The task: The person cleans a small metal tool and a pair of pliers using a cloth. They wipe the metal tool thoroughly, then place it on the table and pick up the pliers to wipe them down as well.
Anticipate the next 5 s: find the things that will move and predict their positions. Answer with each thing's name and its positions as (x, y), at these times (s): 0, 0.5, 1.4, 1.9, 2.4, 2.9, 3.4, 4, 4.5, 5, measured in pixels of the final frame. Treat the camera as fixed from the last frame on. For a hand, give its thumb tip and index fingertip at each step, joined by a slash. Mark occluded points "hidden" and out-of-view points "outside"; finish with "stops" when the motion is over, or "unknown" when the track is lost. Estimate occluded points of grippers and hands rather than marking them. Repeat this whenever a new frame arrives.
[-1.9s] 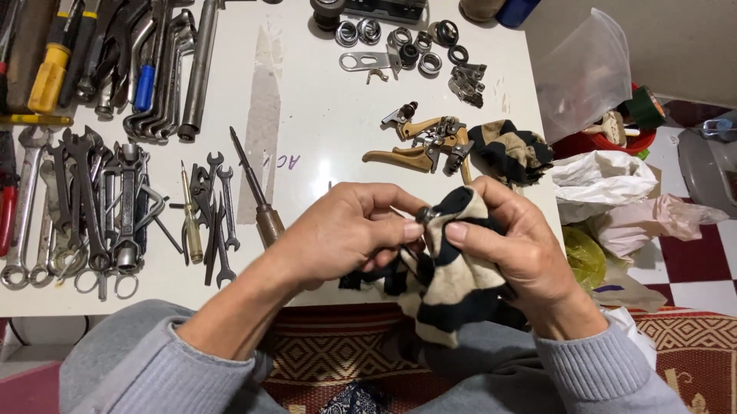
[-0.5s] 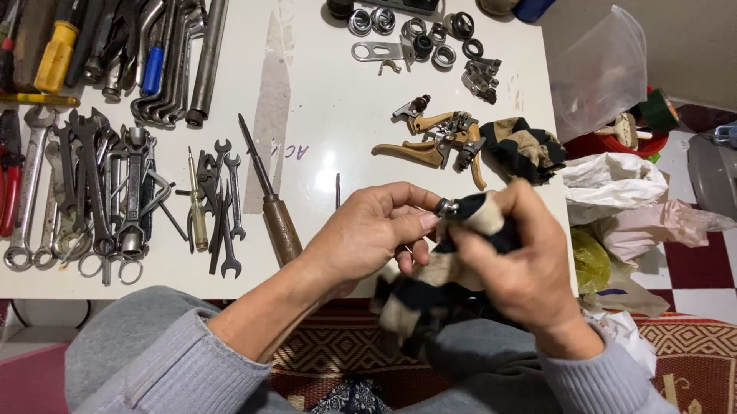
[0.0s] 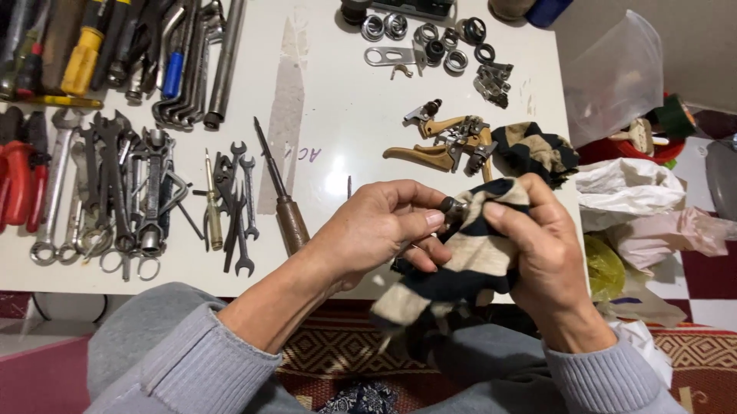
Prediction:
small metal quick-release bolt tool: (450, 210) (444, 190) (445, 189) (440, 184) (424, 181) (448, 210) (466, 222) (460, 221) (444, 208) (450, 215)
black and cream striped cloth: (463, 262) (496, 221) (449, 265) (454, 264) (467, 277) (506, 213) (495, 261) (502, 243) (468, 255) (476, 256)
left hand: (443, 220)/(450, 213) (430, 198)/(442, 200) (449, 203)/(443, 178) (451, 194)/(450, 188) (431, 177)/(429, 168) (458, 208)/(459, 205) (463, 240)/(472, 202) (462, 235)/(462, 235) (451, 220)/(445, 221) (459, 227)/(456, 227)
right hand: (490, 209)/(505, 211) (543, 191)/(544, 163) (468, 224)/(468, 207) (474, 220)/(469, 205) (469, 250)/(456, 248) (505, 207)/(500, 188) (494, 221)/(495, 207) (516, 213)/(520, 198) (467, 228)/(467, 195) (490, 221)/(482, 193)

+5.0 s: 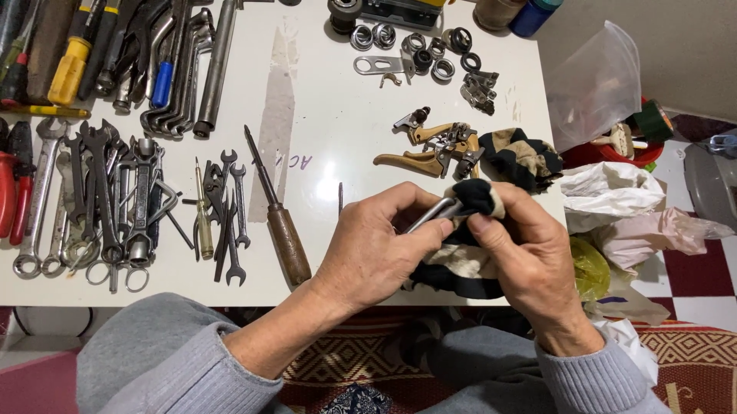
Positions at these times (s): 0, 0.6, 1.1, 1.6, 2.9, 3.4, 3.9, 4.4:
small metal quick-release bolt tool: (438, 212) (429, 233) (422, 196) (426, 108) (450, 91) (442, 92) stops
black and cream striped cloth: (463, 251) (452, 271) (468, 242) (480, 235) (475, 240) (502, 238) (506, 237) (510, 233)
tan pliers-like brake lever with clamp: (470, 158) (470, 158) (470, 158) (470, 158) (470, 158) (470, 158) (472, 167) (462, 178)
tan brake lever with black adjuster: (420, 130) (420, 130) (420, 130) (420, 130) (420, 130) (414, 126) (408, 121) (389, 149)
pair of tan brake levers: (419, 162) (419, 162) (419, 162) (419, 162) (419, 162) (419, 162) (433, 174) (420, 194)
left hand: (446, 223)/(443, 223) (442, 242)/(439, 229) (405, 189)/(424, 193) (425, 119)/(417, 101) (445, 99)/(450, 83) (482, 147)/(472, 110) (463, 187)/(467, 152) (438, 219)/(441, 185)
right hand: (476, 217)/(467, 190) (464, 205)/(458, 201) (497, 208)/(492, 205) (544, 208)/(542, 193) (551, 220)/(547, 206) (593, 205)/(586, 198) (599, 202)/(593, 192) (596, 197)/(588, 189)

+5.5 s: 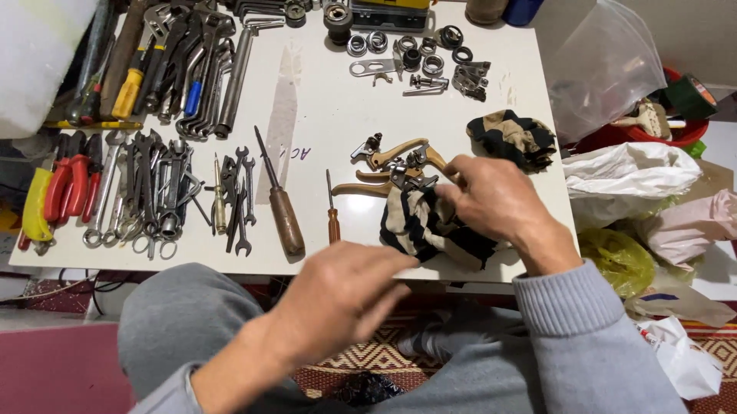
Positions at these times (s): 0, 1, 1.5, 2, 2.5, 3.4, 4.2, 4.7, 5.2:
tan pliers-like brake lever with clamp: (431, 158) (423, 167) hidden hidden hidden (425, 160) (423, 156) (427, 152) (406, 103)
small orange screwdriver: (333, 214) (333, 214) (333, 214) (333, 214) (333, 214) (323, 195) hidden hidden hidden
left hand: (404, 285)/(418, 264) (435, 405)/(448, 381) unknown
right hand: (437, 191)/(445, 182) (426, 164)/(424, 157) (407, 173)/(409, 159) (402, 173)/(408, 156) (365, 180)/(379, 179) (360, 188)/(363, 177) (430, 163)/(434, 142) (440, 166)/(441, 143) (412, 124)/(419, 104)

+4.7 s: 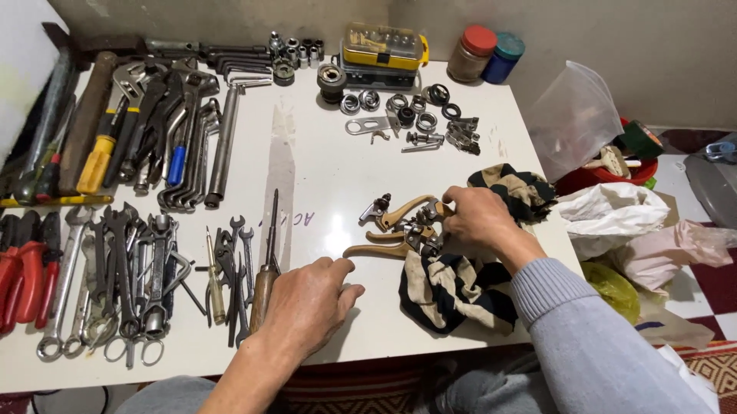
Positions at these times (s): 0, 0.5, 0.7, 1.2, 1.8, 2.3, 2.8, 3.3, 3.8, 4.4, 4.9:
black and cream striped cloth: (454, 291) (454, 291) (454, 291) (454, 291) (422, 288) (465, 278) (387, 304) (384, 300) (410, 304) (410, 315) (376, 310)
tan pliers-like brake lever with clamp: (438, 212) (435, 175) (383, 205) (348, 251) (332, 259) (337, 274) (344, 288) (351, 301) (361, 293) (358, 289) (355, 300)
left hand: (360, 289)/(347, 272) (367, 259)/(363, 248) (358, 237)/(359, 216) (346, 238)/(359, 231) (340, 252)/(341, 247) (355, 267)/(363, 259) (377, 308)/(382, 306) (377, 289)/(387, 276) (381, 299)/(390, 283) (380, 292)/(387, 281) (380, 306)/(383, 281)
right hand: (450, 224)/(446, 198) (436, 192)/(439, 170) (389, 216)/(386, 201) (360, 252)/(353, 244) (426, 320)/(421, 273) (476, 243)/(473, 234) (380, 279)/(375, 263) (382, 287)/(370, 257) (410, 231)/(412, 261) (392, 277)/(389, 269) (386, 291)/(363, 266)

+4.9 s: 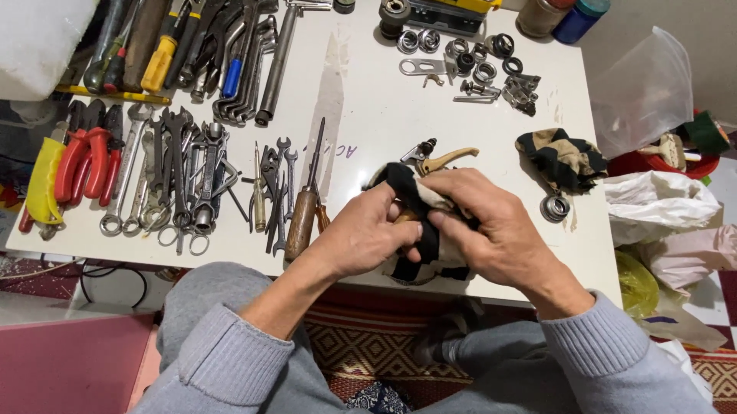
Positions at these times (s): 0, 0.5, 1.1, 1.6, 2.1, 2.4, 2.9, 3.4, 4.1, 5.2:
black and cream striped cloth: (424, 224) (448, 228) (490, 214) (497, 214) (450, 251) stops
dirty black and tan rag: (561, 158) (561, 158) (561, 158) (561, 158) (560, 153) (570, 146) (458, 180) (429, 192) (438, 184) (457, 184)
tan pliers-like brake lever with clamp: (403, 215) (415, 208) (416, 196) (403, 195) (396, 208) (392, 204) (417, 212) (410, 204) (409, 201) (411, 211)
left hand: (423, 227)/(428, 207) (427, 228)/(422, 201) (422, 219)/(426, 201) (414, 218)/(399, 183) (392, 227)/(398, 212) (390, 222)/(395, 203) (422, 226)/(414, 208) (414, 214)/(407, 187) (412, 211)/(405, 186) (412, 223)/(406, 198)
right hand: (433, 212)/(415, 185) (447, 192)/(443, 185) (521, 186)/(513, 173) (482, 183)/(479, 173) (569, 167)/(606, 163) (602, 145)/(611, 135) (504, 189)/(495, 179) (428, 188)/(434, 168) (434, 185)/(443, 163) (465, 187)/(467, 161)

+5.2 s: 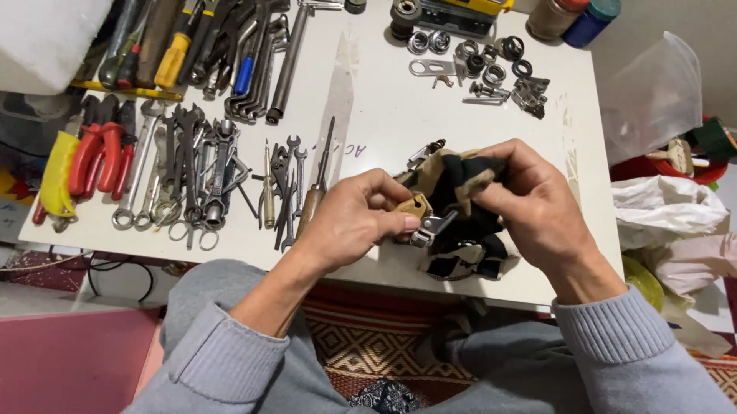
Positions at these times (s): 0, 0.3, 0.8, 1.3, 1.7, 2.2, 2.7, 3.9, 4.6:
dirty black and tan rag: (461, 184) (442, 203) (482, 156) (445, 195) (444, 208) (450, 192) (446, 188) (443, 194) (464, 184)
tan pliers-like brake lever with clamp: (415, 210) (408, 208) (399, 178) (411, 180) (412, 188) (417, 190) (413, 206) (408, 207) (422, 204)
left hand: (415, 223)/(410, 198) (418, 223)/(412, 198) (403, 195)/(396, 169) (418, 190)/(420, 152) (421, 208)/(408, 155) (424, 211)/(407, 160) (429, 219)/(424, 167) (420, 223)/(412, 169) (429, 223)/(416, 168)
right hand: (469, 188)/(471, 161) (445, 218)/(437, 184) (511, 144)/(523, 131) (442, 176)/(439, 167) (431, 193)/(438, 177) (446, 172)/(451, 158) (426, 178)/(434, 160) (424, 189)/(419, 163) (456, 161)/(462, 133)

